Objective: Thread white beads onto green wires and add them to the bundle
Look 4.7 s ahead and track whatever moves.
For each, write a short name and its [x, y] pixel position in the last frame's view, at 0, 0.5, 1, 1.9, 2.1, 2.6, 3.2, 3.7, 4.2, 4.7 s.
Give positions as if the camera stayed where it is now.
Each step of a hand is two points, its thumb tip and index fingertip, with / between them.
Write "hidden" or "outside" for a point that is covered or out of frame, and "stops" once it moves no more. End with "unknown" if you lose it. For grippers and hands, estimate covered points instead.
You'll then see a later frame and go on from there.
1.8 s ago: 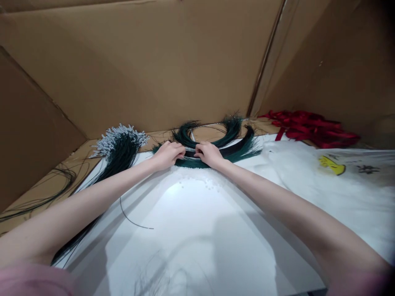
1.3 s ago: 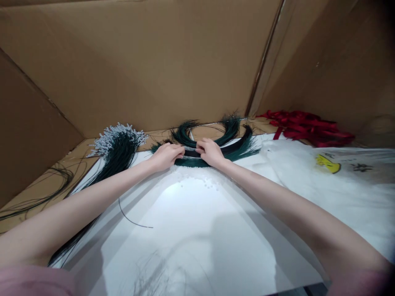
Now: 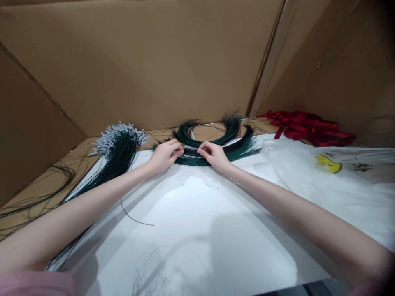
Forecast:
small bunch of thin green wires: hidden hidden hidden hidden hidden [196, 153] [196, 152] [195, 151] [198, 164] [203, 183]
left hand: [181, 151]/[181, 154] [182, 150]/[181, 153] [183, 149]/[185, 143] [171, 148]/[170, 149] [170, 149]/[168, 150] [167, 146]/[168, 161] [178, 158]/[177, 165] [184, 162]/[182, 169] [188, 179]/[180, 188] [179, 248]/[168, 259]
right hand: [199, 150]/[200, 153] [199, 151]/[199, 154] [201, 147]/[200, 151] [216, 147]/[217, 150] [220, 146]/[221, 149] [223, 146]/[225, 149] [213, 147]/[216, 151] [208, 144]/[208, 148] [202, 179]/[188, 192] [224, 136]/[220, 142]

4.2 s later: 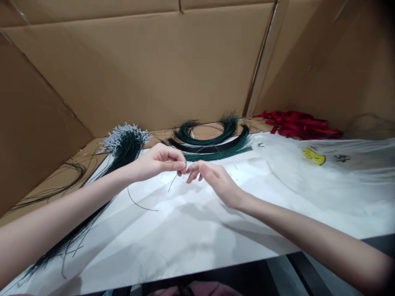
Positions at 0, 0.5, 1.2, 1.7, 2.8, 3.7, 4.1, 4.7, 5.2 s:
small bunch of thin green wires: [196, 154] [200, 171] [217, 200] [214, 243] [205, 226] [206, 225] [205, 228] [205, 231] [204, 234]
left hand: [188, 166]/[182, 174] [181, 216]/[172, 226] [171, 278]/[182, 268] [182, 189]/[186, 187] [185, 198]/[186, 198] [190, 196]/[187, 199] [183, 190]/[182, 193] [185, 193]/[182, 197] [189, 198]/[187, 201]
right hand: [199, 165]/[188, 178] [220, 133]/[216, 137] [205, 148]/[214, 167] [190, 206]/[200, 226] [189, 198]/[186, 220] [186, 213]/[192, 216] [186, 212]/[192, 215] [186, 225]/[195, 226] [184, 215]/[192, 219]

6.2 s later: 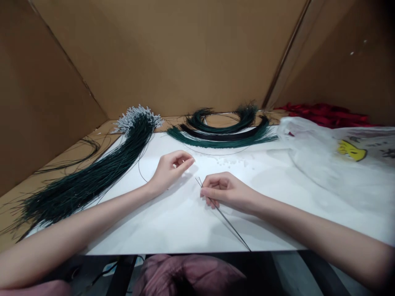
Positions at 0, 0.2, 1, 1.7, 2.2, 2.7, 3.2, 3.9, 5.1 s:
small bunch of thin green wires: [223, 216] [226, 216] [228, 215] [233, 210] stops
left hand: [194, 161]/[193, 163] [196, 162]/[196, 162] [198, 184]/[194, 182] [196, 186]/[195, 180] stops
right hand: [198, 194]/[205, 197] [199, 193]/[202, 194] [200, 190]/[202, 193] [205, 192]/[209, 195] [205, 194]/[209, 197] [205, 194]/[209, 197] [205, 196]/[209, 198] stops

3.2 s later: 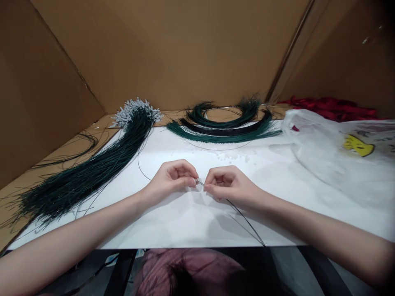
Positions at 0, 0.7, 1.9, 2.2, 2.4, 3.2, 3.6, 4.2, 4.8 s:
left hand: [198, 181]/[195, 177] [198, 184]/[195, 179] [198, 184]/[195, 177] [199, 183]/[196, 177] [199, 184]/[196, 177] [200, 188]/[197, 181] stops

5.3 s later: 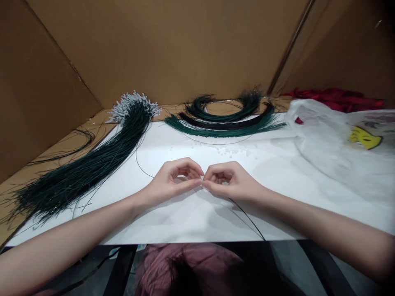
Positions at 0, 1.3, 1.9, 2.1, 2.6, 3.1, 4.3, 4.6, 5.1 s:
left hand: [202, 183]/[202, 176] [198, 173]/[198, 168] [198, 172]/[198, 169] [195, 165]/[197, 163] [194, 147]/[193, 148] [197, 171]/[196, 169] [195, 178]/[193, 168] stops
right hand: [205, 187]/[209, 190] [198, 187]/[206, 181] [200, 183]/[205, 185] [200, 182]/[206, 185] [202, 183]/[206, 184] [204, 179]/[208, 183] [203, 183]/[207, 185] stops

